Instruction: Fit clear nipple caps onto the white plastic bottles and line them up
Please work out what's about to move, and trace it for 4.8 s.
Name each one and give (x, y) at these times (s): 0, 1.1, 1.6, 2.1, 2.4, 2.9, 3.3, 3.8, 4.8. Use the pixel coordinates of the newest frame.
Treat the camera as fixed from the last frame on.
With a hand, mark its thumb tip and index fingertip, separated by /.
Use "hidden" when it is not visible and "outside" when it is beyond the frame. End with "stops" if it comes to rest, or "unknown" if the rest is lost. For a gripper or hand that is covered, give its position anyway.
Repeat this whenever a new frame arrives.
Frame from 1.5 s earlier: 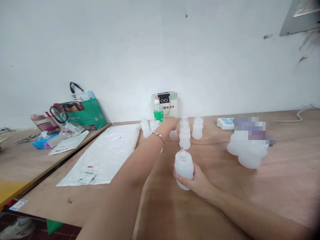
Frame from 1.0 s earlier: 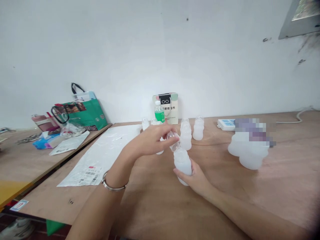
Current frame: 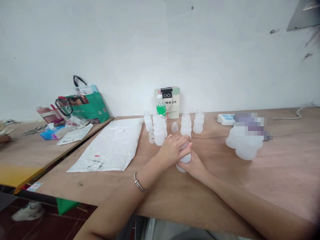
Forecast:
white plastic bottle: (184, 157) (201, 129) stops
white plastic bottle: (247, 147) (247, 147) (213, 149) (186, 151) (181, 149) (184, 153) (184, 157) stops
clear dome cap: (185, 143) (205, 118) stops
clear nipple top: (151, 138) (151, 138) (160, 138) (172, 138) (177, 140) (180, 139) (180, 140) (180, 141) (177, 143)
left hand: (190, 145)/(190, 144) (144, 129)/(143, 124) unknown
right hand: (177, 161)/(177, 152) (205, 145)/(214, 141) unknown

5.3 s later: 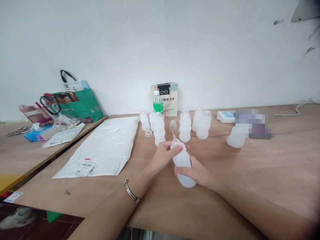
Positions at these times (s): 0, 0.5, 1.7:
white plastic bottle: (184, 169) (184, 162) (190, 157)
clear nipple top: (177, 144) (179, 140) (186, 137)
clear dome cap: (173, 125) (173, 125) (172, 115)
left hand: (183, 146)/(188, 150) (148, 127)/(159, 130) (173, 118)/(171, 113)
right hand: (175, 168)/(177, 168) (179, 158)/(175, 153) (183, 148)/(184, 145)

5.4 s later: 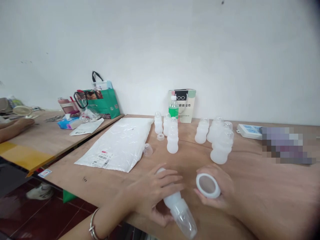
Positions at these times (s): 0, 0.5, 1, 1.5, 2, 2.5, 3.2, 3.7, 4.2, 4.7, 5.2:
white plastic bottle: (170, 193) (195, 146) (203, 142) stops
white plastic bottle: hidden (233, 168) (205, 175) (196, 169) (196, 168) (193, 165) (193, 163) (197, 170) (200, 173) (204, 176) (197, 176)
clear nipple top: (161, 137) (161, 137) (161, 137) (162, 137) (163, 136) (188, 144) (189, 150) (191, 149) (195, 150) (202, 152) (191, 154)
clear dome cap: (186, 221) (196, 133) (203, 130) stops
left hand: (173, 225)/(189, 191) (202, 151)/(192, 142) (166, 141)/(165, 135) (164, 135)/(164, 129) (163, 136)/(161, 130) (189, 147)/(186, 137) (198, 154)/(187, 152) (194, 154)/(189, 152) (197, 159)/(194, 141) (188, 149)/(188, 139) (196, 165)/(195, 144)

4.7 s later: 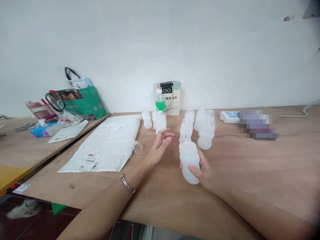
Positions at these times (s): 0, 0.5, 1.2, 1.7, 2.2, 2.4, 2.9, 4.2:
white plastic bottle: (190, 163) (185, 164) (181, 165) (186, 172) (185, 159) (184, 160) (180, 162) (183, 163)
clear nipple top: (186, 142) (176, 145) (171, 149) (175, 146) (184, 139) (180, 140) (170, 145) (176, 143)
clear dome cap: (138, 147) (138, 147) (138, 147) (138, 147) (138, 145) (140, 138) (169, 143) (175, 140)
left hand: (173, 141)/(174, 131) (180, 155)/(180, 135) (182, 149)/(186, 145) (176, 147)/(186, 141) (142, 149)/(137, 145) (144, 139)/(141, 135) (177, 151)/(176, 145) (186, 159)/(181, 138)
right hand: (185, 163)/(183, 149) (179, 164)/(178, 154) (175, 170)/(176, 157) (181, 172)/(177, 171) (179, 160)/(177, 156) (177, 162)/(176, 151) (174, 170)/(175, 161) (177, 166)/(174, 153)

